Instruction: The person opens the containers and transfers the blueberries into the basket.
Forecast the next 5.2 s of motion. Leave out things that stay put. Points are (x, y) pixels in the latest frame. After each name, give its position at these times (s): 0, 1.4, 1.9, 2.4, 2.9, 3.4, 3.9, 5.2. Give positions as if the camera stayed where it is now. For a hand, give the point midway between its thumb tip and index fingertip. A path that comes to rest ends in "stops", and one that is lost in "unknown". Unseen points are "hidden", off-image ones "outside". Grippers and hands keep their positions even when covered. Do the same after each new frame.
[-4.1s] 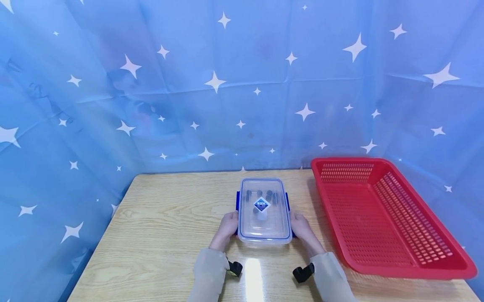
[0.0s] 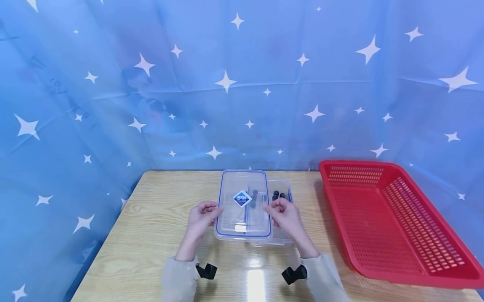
clear plastic lid with blue trim: (244, 205) (195, 216) (189, 224) (188, 229) stops
left hand: (226, 207) (179, 219) (173, 226) (172, 232) (173, 234) (173, 235) (172, 230) (209, 210)
right hand: (273, 208) (226, 219) (217, 228) (215, 235) (213, 235) (214, 235) (212, 227) (251, 190)

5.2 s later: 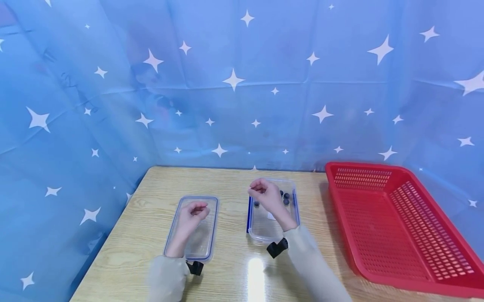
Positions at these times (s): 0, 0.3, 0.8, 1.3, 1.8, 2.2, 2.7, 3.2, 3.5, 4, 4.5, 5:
blueberry: (256, 204) (256, 204) (256, 204) (256, 204) (256, 204) (256, 204) (257, 205) (257, 205) (260, 200) (267, 189) (277, 180) (292, 173)
left hand: (213, 208) (230, 206) (256, 210) (259, 213) stops
right hand: (255, 189) (261, 189) (263, 195) (264, 200) (263, 203) (264, 208) (264, 210) (265, 207) (267, 202) (275, 191) (285, 182) (299, 175)

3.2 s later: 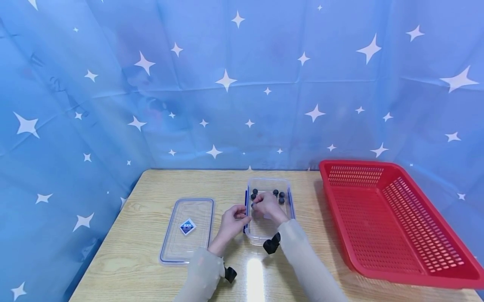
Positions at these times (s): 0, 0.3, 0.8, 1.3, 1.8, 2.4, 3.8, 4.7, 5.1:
blueberry: (253, 205) (256, 200) (262, 189) (272, 179) (286, 172) (313, 167) (348, 173) (346, 194) (336, 196)
right hand: (260, 207) (262, 202) (270, 191) (280, 181) (293, 174) (318, 168) (355, 176) (353, 194) (352, 190)

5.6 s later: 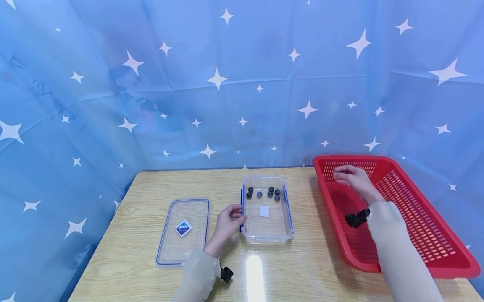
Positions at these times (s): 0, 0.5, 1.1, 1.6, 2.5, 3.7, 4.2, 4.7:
right hand: (340, 172) (328, 164) (306, 163) (292, 166) (266, 177) (254, 186) (254, 191) (254, 195)

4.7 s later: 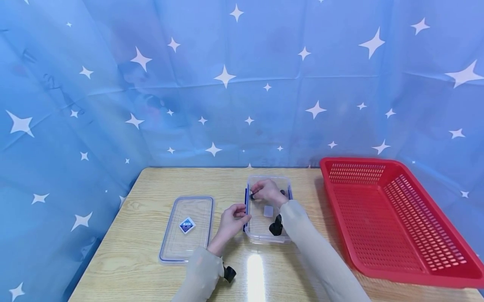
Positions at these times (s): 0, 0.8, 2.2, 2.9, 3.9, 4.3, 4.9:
blueberry: (253, 196) (253, 200) (272, 173) (296, 167) (335, 167) (346, 171) (355, 184)
right hand: (259, 195) (259, 199) (279, 173) (303, 167) (343, 167) (354, 172) (362, 184)

